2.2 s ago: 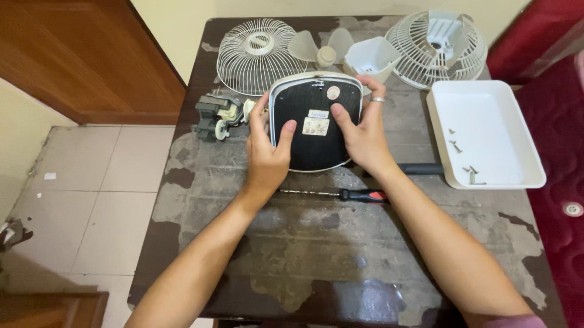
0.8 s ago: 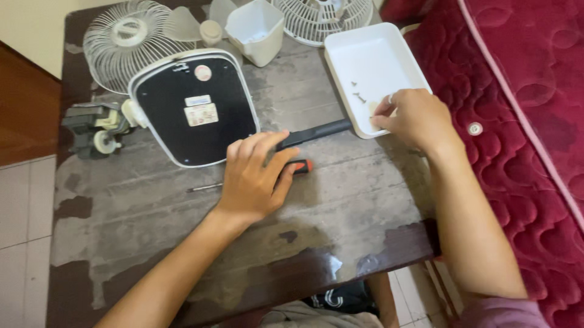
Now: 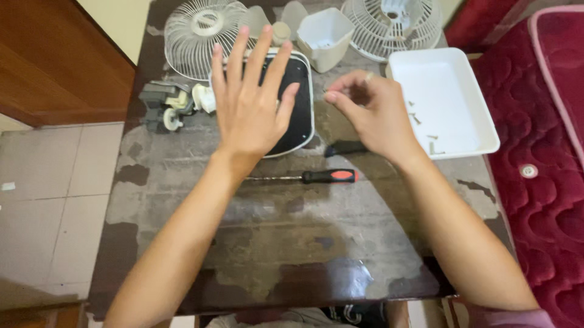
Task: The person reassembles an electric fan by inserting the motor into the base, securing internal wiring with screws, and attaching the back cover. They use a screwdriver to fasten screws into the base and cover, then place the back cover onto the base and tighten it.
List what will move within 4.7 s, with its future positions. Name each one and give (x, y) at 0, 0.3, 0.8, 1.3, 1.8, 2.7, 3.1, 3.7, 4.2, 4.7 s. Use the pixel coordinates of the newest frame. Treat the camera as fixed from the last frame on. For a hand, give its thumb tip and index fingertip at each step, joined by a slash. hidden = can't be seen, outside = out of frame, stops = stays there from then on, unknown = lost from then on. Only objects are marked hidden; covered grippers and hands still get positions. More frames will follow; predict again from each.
white fan base with black cover: (269, 103) (255, 100) (248, 94) (249, 96) (251, 95) (254, 104) stops
red and black screwdriver: (306, 177) (306, 177) (306, 177) (306, 177) (306, 177) (418, 121) (371, 89) (370, 91) (352, 86) (342, 85)
small metal screw: (326, 92) (295, 67) (285, 64) (290, 63) (294, 58) (295, 66) stops
right hand: (330, 96)/(333, 93) (302, 72)/(304, 67) (296, 66)/(304, 65) (299, 68)/(309, 62) (301, 67)/(308, 63) (450, 110)/(458, 104) (382, 98)/(416, 87) (380, 101)/(411, 91) (349, 100)/(397, 66) (356, 99)/(391, 66)

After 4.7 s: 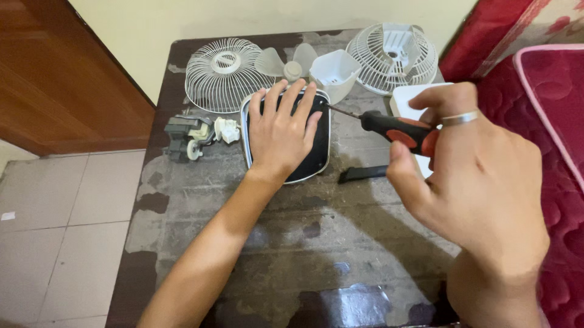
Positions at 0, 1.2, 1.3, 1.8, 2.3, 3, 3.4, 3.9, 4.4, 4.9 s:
red and black screwdriver: (376, 122) (377, 123) (381, 122) (381, 121) (382, 124) (398, 114) (450, 89) (459, 55) (422, 91) (421, 108)
left hand: (317, 115)/(312, 85) (318, 116)/(312, 86) (317, 116)/(312, 86) (317, 117)/(313, 86) (317, 117)/(312, 86) (315, 117)/(310, 92) (312, 118)/(317, 101) stops
right hand: (395, 135)/(424, 109) (394, 139)/(420, 121) (398, 140)/(424, 113) (403, 137)/(420, 114) (403, 142)/(423, 126) (423, 118)/(449, 108) (510, 79)/(516, 87) (506, 53)/(524, 57) (420, 118)/(431, 112) (420, 137)/(426, 129)

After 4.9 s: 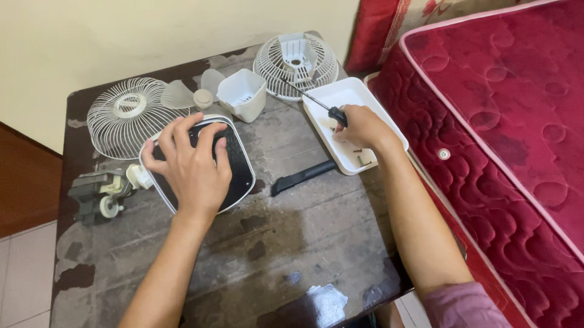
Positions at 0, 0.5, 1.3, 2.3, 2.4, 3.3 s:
white fan base with black cover: (201, 166) (199, 166) (189, 174) (175, 175) (174, 175) (179, 173)
red and black screwdriver: (332, 111) (329, 103) (178, 137) (132, 137) (135, 135) (146, 139)
small metal screw: hidden hidden (179, 171) (135, 163) (136, 163) (144, 160)
left hand: (222, 141)/(222, 131) (222, 142)/(222, 130) (156, 181)/(129, 156) (150, 182)/(120, 156) stops
right hand: (339, 137)/(343, 129) (331, 127)/(340, 121) (178, 175)/(192, 161) (132, 163)/(150, 147) (134, 162)/(153, 147) (170, 154)/(163, 135)

